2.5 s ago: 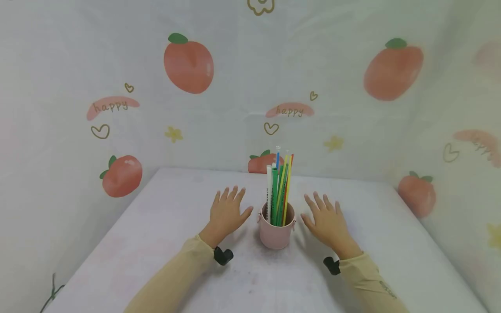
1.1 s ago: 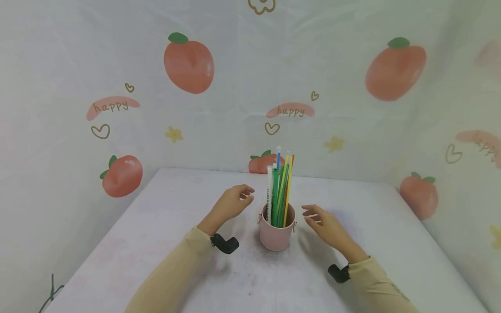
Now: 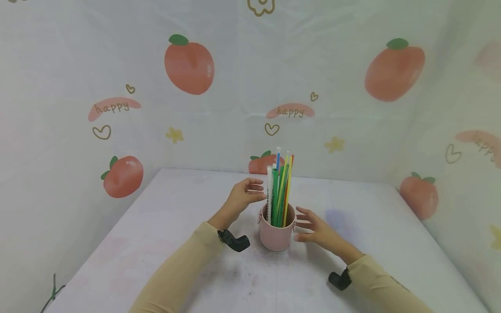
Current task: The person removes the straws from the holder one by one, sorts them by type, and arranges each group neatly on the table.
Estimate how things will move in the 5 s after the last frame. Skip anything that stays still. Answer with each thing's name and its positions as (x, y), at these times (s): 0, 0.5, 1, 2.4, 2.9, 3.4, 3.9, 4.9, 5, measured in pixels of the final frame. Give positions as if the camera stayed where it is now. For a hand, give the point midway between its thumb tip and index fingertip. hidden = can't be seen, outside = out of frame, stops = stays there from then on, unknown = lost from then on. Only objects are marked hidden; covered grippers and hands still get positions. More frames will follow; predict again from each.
white paper-wrapped straw: (269, 198) (269, 198) (269, 198) (270, 198) (270, 198) (268, 195) (262, 189) (242, 174) (242, 177)
left hand: (262, 190) (265, 192) (266, 194) (268, 198) (268, 199) (266, 197) (259, 183) (237, 162) (236, 164)
right hand: (294, 223) (289, 227) (287, 231) (281, 237) stops

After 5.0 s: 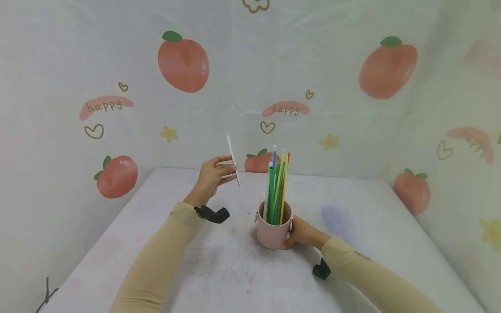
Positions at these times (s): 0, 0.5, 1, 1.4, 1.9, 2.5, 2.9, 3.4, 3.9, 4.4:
white paper-wrapped straw: (238, 176) (239, 199) (242, 217) (243, 221) stops
left hand: (232, 163) (235, 184) (239, 201) (241, 208) (243, 212) (243, 213) (243, 213) (243, 213) (242, 210) (243, 197)

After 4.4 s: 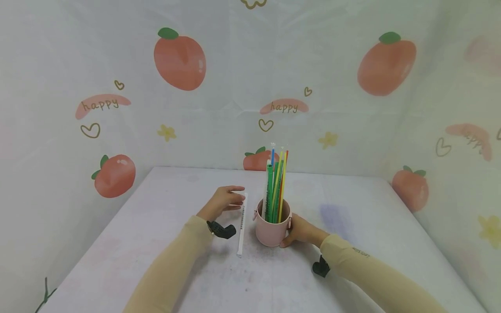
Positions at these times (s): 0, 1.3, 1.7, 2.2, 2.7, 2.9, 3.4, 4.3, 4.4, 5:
left hand: (242, 195) (262, 189) (263, 191) (264, 192) (264, 192) (264, 193) (264, 192) (264, 190) (264, 190) (262, 183)

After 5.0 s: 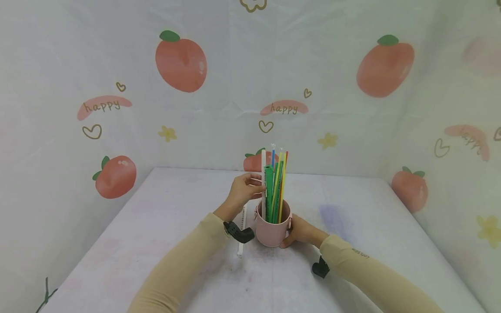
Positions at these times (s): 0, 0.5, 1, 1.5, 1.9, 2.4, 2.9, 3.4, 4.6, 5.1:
white paper-wrapped straw: (264, 185) (261, 179) (254, 170) (247, 170) (242, 175) (239, 185) (237, 200) (236, 212) (238, 223) (239, 224)
left hand: (262, 184) (259, 175) (251, 162) (243, 160) (238, 164) (235, 172) (234, 186) (234, 197) (237, 209) (237, 210)

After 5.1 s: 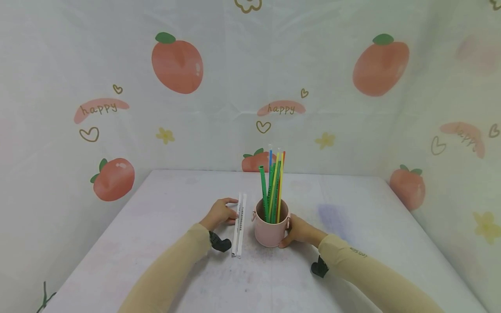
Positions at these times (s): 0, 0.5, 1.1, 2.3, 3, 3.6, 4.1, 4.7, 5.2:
left hand: (235, 211) (235, 212) (235, 212) (234, 212) (233, 212) (234, 212) (236, 206) (245, 186) (256, 187)

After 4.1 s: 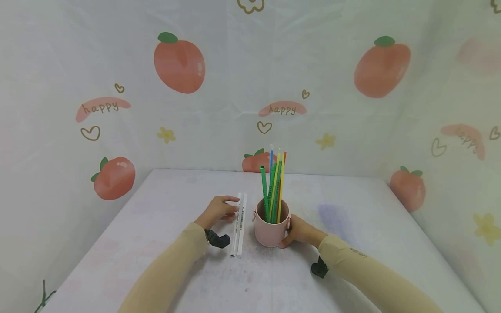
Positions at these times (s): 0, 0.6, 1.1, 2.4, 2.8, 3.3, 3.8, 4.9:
left hand: (236, 206) (246, 186) (257, 187) (262, 192) (262, 192) (263, 192) (263, 192) (261, 188)

